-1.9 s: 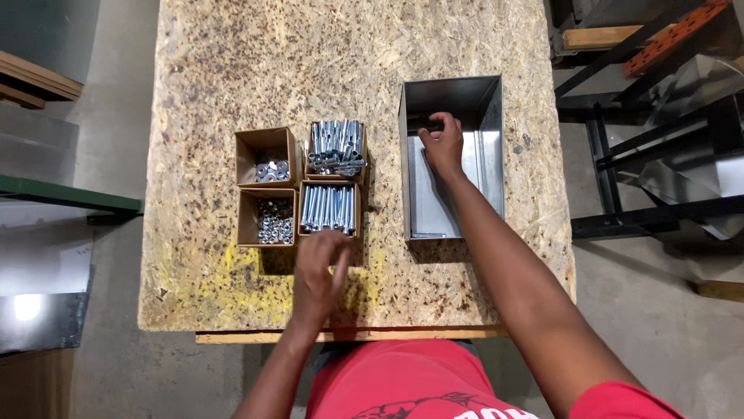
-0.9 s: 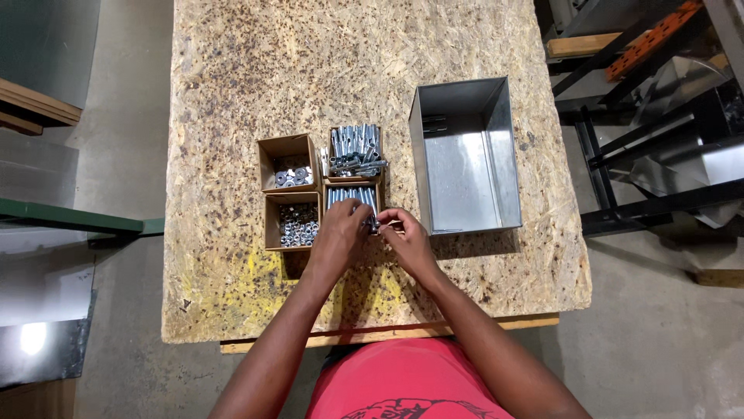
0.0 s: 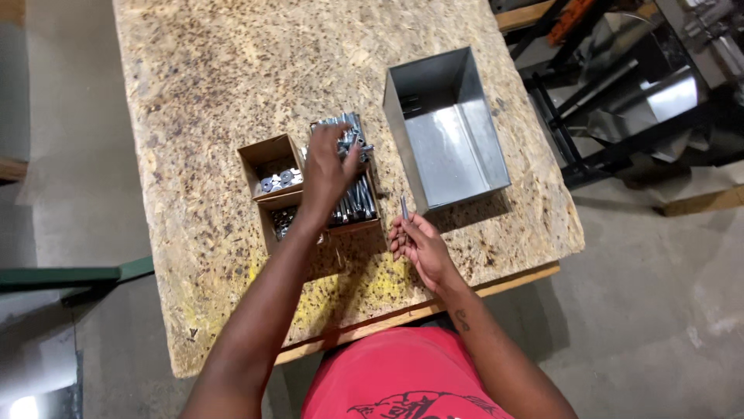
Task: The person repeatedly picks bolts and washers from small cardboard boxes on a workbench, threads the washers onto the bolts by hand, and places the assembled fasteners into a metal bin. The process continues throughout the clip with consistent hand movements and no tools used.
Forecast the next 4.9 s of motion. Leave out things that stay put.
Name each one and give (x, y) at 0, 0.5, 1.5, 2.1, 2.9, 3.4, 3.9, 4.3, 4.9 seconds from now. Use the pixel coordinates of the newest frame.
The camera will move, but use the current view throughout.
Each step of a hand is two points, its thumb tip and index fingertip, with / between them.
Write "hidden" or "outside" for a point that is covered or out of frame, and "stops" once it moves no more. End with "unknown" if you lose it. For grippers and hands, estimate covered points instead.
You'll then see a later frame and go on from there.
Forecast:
steel bolt: (405, 214) (400, 238) (427, 245) (418, 259) (413, 289) (375, 277) (369, 272) (369, 284) (385, 293)
metal anchor sleeve: hidden (333, 129) (430, 251) (419, 261) (413, 290) (375, 277) (370, 274) (370, 288) (386, 299)
flat steel washer: hidden hidden hidden hidden hidden (281, 163) (355, 262) (366, 278) (384, 287)
left hand: (355, 145)/(348, 127) (343, 125)/(340, 122) (438, 249)/(435, 236) (293, 203)/(296, 195) (282, 163)/(282, 165) (288, 165)/(289, 161) (349, 258)/(349, 253) (354, 264)/(357, 255) (308, 209)/(309, 210)
right hand: (404, 221)/(396, 223) (402, 247)/(391, 242) (444, 240)/(418, 234) (424, 257)/(414, 254) (419, 291)/(410, 284) (381, 277)/(373, 272) (375, 268)/(368, 265) (377, 283)/(371, 279) (393, 293)/(389, 289)

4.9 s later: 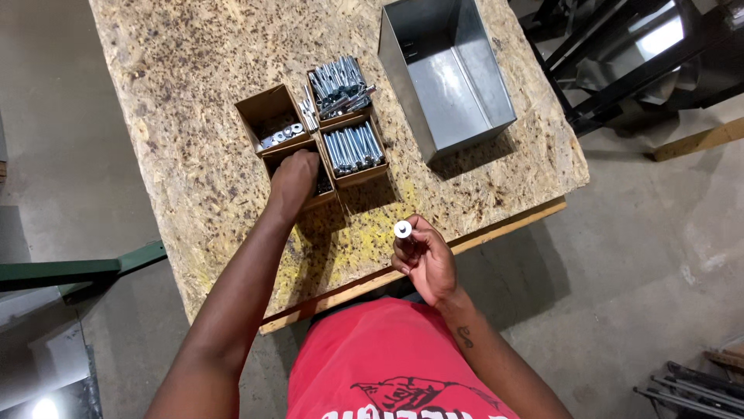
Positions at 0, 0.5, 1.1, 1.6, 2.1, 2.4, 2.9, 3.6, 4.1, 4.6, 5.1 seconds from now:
steel bolt: (403, 235) (401, 239) (395, 240) (394, 239) (400, 236) (404, 237) (406, 237) (400, 233) (407, 214) (436, 196) (447, 190)
metal anchor sleeve: (405, 241) (402, 245) (396, 246) (395, 245) (402, 241) (406, 240) (408, 240) (403, 236) (410, 215) (438, 197) (449, 191)
flat steel washer: (402, 229) (400, 233) (394, 235) (393, 234) (399, 231) (401, 232) (401, 232) (394, 227) (401, 210) (428, 195) (441, 190)
steel hex nut: hidden hidden hidden (331, 162) (393, 226) (393, 229) (396, 233) (391, 225) (398, 209) (425, 194) (446, 186)
left hand: (312, 170)/(313, 171) (310, 172)/(313, 163) (311, 167)/(314, 166) (328, 170)/(329, 159) (394, 232)/(393, 217) (392, 233)/(392, 221) (394, 235)/(395, 229) (383, 235)/(387, 211) (396, 209)/(405, 173) (438, 187)/(438, 166) (460, 179)/(456, 174)
right hand: (411, 234)/(406, 232) (409, 238)/(404, 237) (403, 241)/(399, 239) (403, 241)/(398, 238) (405, 238)/(397, 233) (412, 238)/(405, 233) (413, 238)/(407, 236) (409, 232)/(401, 229) (416, 212)/(407, 211) (447, 193)/(436, 195) (455, 186)/(444, 188)

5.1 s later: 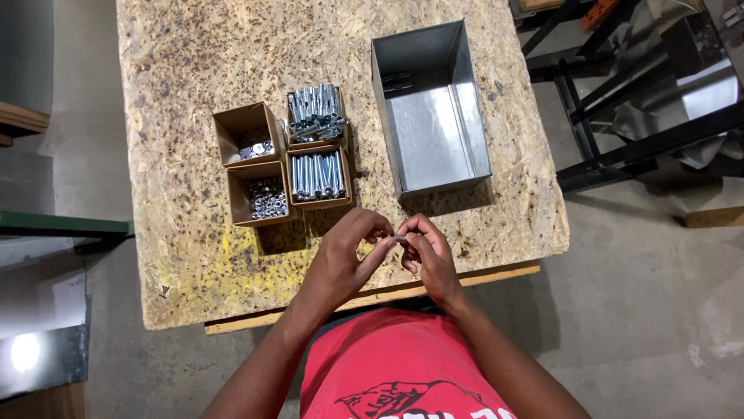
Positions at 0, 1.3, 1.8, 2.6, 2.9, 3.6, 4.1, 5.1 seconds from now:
steel bolt: (400, 239) (403, 242) (419, 141) (399, 103) (397, 103) (398, 97) stops
metal anchor sleeve: (401, 240) (403, 242) (419, 141) (399, 103) (397, 103) (398, 97) stops
flat steel washer: (394, 237) (391, 240) (409, 136) hidden hidden hidden hidden hidden
left hand: (393, 239)/(392, 232) (383, 247)/(389, 246) (364, 232)/(368, 216) (370, 257)/(376, 247) (374, 253)/(378, 247) (331, 220)/(336, 214) (320, 200)/(320, 193) (317, 135)/(321, 123)
right hand: (408, 236)/(398, 235) (402, 232)/(399, 252) (423, 143)/(416, 139) (399, 112)/(396, 103) (394, 109)/(393, 101) (398, 103)/(398, 90) (382, 199)/(380, 191) (361, 226)/(351, 220)

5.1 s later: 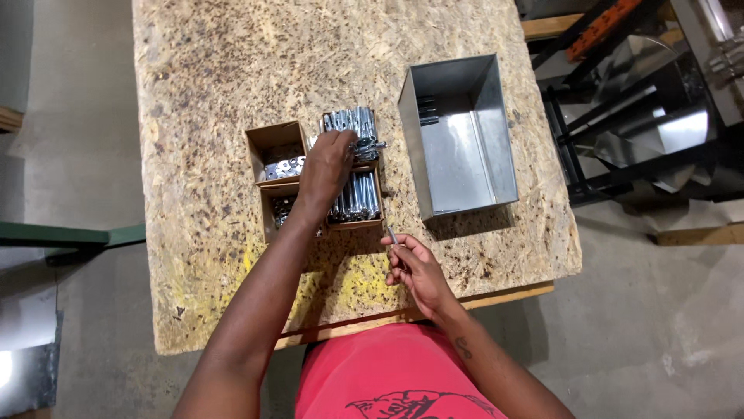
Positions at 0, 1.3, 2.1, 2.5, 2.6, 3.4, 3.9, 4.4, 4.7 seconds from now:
steel bolt: (393, 240) (374, 262) (371, 266) (367, 271) (371, 274) (365, 291) (365, 289) (381, 285) (392, 282)
metal anchor sleeve: hidden (376, 265) (373, 269) (368, 273) (373, 277) (364, 297) (365, 296) (380, 289) (391, 287)
flat steel washer: hidden hidden (324, 185) (357, 261) (360, 267) (365, 285) (365, 283) (382, 277) (393, 276)
steel hex nut: hidden hidden hidden hidden hidden hidden hidden (350, 239) (391, 281)
left hand: (349, 155)/(355, 144) (293, 164)/(293, 161) (331, 188)/(328, 192) (353, 257)/(358, 249) (356, 263)/(360, 258) (312, 211)/(319, 201) (313, 203)/(316, 204) (347, 242)/(344, 234) (386, 279)/(391, 270)
right hand: (397, 248)/(383, 241) (379, 263)/(374, 257) (376, 264)/(370, 260) (371, 263)/(366, 260) (372, 268)/(370, 264) (371, 286)/(369, 283) (372, 284)/(369, 282) (389, 280)/(387, 278) (400, 277)/(397, 275)

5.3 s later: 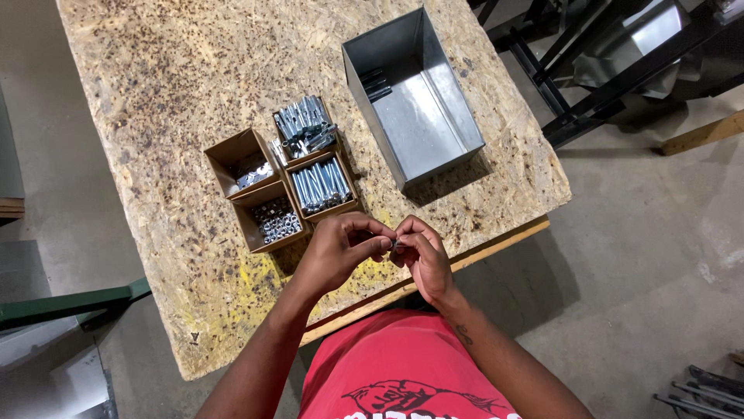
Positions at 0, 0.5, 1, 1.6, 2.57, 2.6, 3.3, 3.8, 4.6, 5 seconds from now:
steel bolt: (398, 246) (406, 250) (417, 259) (426, 269) (413, 256) (413, 258) (426, 229) (426, 219) (431, 217) (422, 219)
metal anchor sleeve: (399, 250) (408, 255) hidden hidden hidden hidden hidden hidden (435, 218) (426, 220)
flat steel washer: (395, 243) (404, 246) (416, 256) (424, 266) (411, 255) (411, 256) (423, 225) (421, 216) (426, 215) (418, 218)
steel hex nut: (392, 241) (401, 245) (415, 254) (421, 266) hidden hidden hidden (423, 214) stops
left hand: (390, 243)/(394, 238) (398, 239)/(404, 237) (412, 259)/(418, 251) (417, 266)/(423, 260) (401, 259)/(404, 266) (400, 260)/(404, 269) (424, 231)/(426, 223) (436, 211)/(421, 203) (452, 213)/(431, 204) (424, 221)/(430, 205)
right hand: (400, 238)/(398, 240) (412, 245)/(410, 243) (421, 254)/(417, 253) (431, 263)/(427, 262) (419, 247)/(414, 249) (417, 247)/(412, 250) (426, 225)/(421, 229) (428, 213)/(422, 215) (435, 208)/(431, 213) (423, 214)/(421, 217)

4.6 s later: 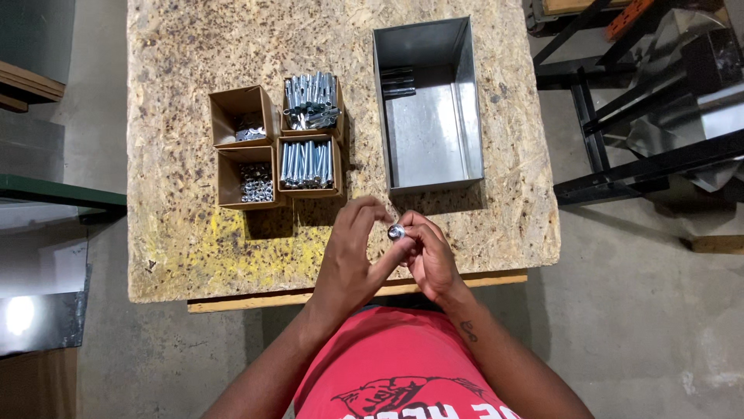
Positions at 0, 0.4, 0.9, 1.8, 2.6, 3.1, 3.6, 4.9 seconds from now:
steel bolt: (401, 235) (391, 234) (377, 232) (373, 222) (405, 125) (397, 112) stops
metal anchor sleeve: (405, 237) (395, 236) (380, 232) (373, 222) (405, 125) (397, 112) stops
flat steel washer: (396, 232) (388, 232) (373, 230) (365, 224) (395, 128) hidden hidden hidden
steel hex nut: (393, 233) (384, 232) (367, 229) (360, 223) hidden hidden hidden hidden
left hand: (408, 241)/(392, 224) (381, 239)/(392, 225) (370, 235)/(376, 224) (356, 223)/(360, 215) (348, 230)/(355, 227) (356, 264)/(365, 253) (332, 251)/(341, 244) (248, 186)/(250, 178)
right hand: (408, 228)/(403, 231) (394, 229)/(392, 232) (382, 226)/(379, 228) (376, 224)/(374, 222) (402, 135)/(401, 128) (398, 119)/(397, 108) (392, 115)/(395, 103) (316, 188)/(310, 172)

